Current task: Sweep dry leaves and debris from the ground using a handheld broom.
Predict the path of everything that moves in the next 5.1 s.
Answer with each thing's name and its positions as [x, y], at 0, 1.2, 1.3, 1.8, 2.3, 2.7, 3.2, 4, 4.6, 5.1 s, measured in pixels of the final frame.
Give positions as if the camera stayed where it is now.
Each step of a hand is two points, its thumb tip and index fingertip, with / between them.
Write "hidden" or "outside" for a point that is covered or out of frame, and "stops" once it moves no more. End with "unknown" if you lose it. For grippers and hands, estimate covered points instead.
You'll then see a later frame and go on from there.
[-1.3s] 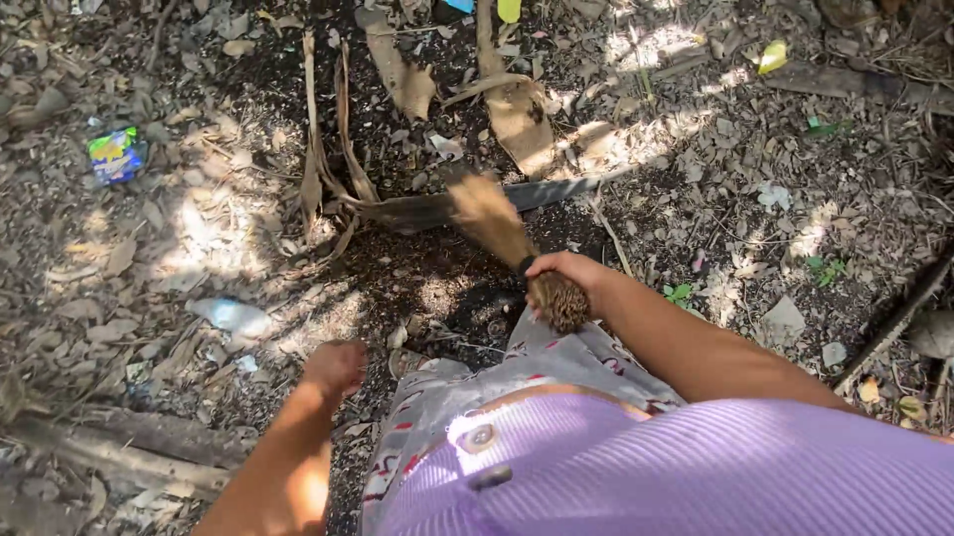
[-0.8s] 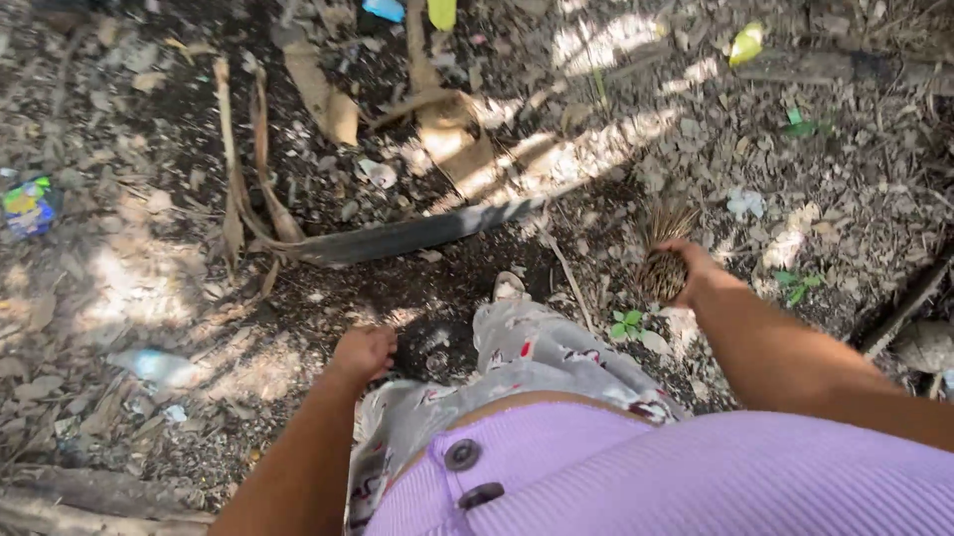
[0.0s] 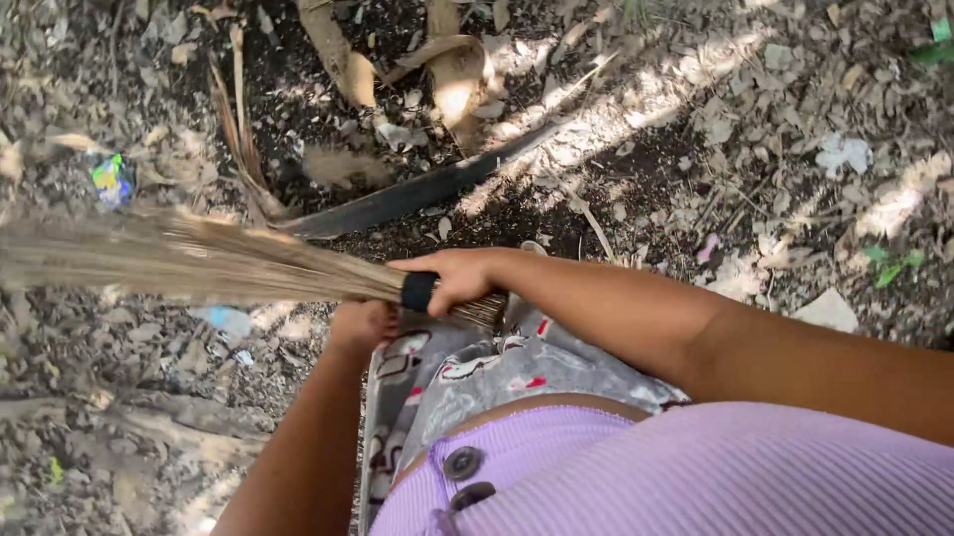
stick broom with black band: [283, 271] [411, 244] [420, 235] [781, 411] [712, 251] [867, 295] [859, 356] [836, 129] outside [924, 77]
left hand: [382, 307]/[394, 308] [339, 292]/[350, 294] [360, 282]/[370, 284] [430, 274]/[438, 274] [544, 285]/[543, 293] [578, 269]/[581, 272] [577, 266]/[576, 270] [528, 164]/[529, 172] [519, 86]/[519, 95] [610, 34]/[608, 51]
right hand: [445, 312]/[391, 259] [489, 327]/[479, 299] [495, 333]/[483, 294] [772, 391]/[759, 397] [737, 279]/[720, 296] [851, 324]/[829, 326] [852, 355]/[837, 363] [804, 151]/[792, 165] [702, 50]/[669, 45] [921, 71]/[896, 87]

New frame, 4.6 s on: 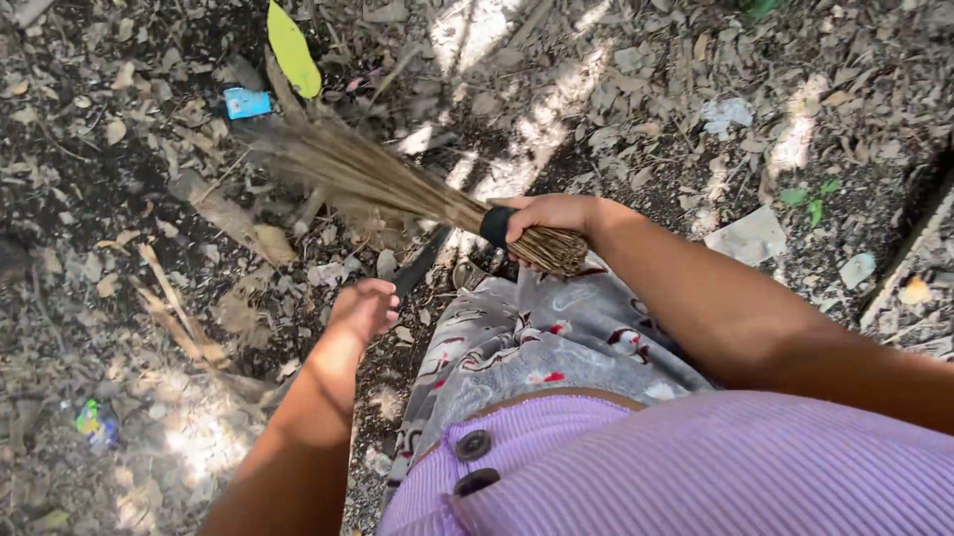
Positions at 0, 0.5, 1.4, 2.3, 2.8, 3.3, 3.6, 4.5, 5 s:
stick broom with black band: [425, 197] [717, 130] [819, 78] outside [622, 41] outside outside outside [339, 83]
left hand: [388, 288]/[393, 289] [441, 222]/[448, 226] [467, 190]/[468, 196] [433, 206]/[440, 207] [451, 243]/[454, 228] [450, 191]/[456, 187] [448, 197]/[459, 198] [404, 211]/[409, 207] [338, 229]/[347, 230]
right hand: [514, 235]/[492, 218] [711, 130]/[701, 140] [815, 71]/[808, 89] [664, 25]/[655, 42] [630, 44]/[628, 62] [673, 16]/[642, 12] outside outside [391, 89]/[404, 109]

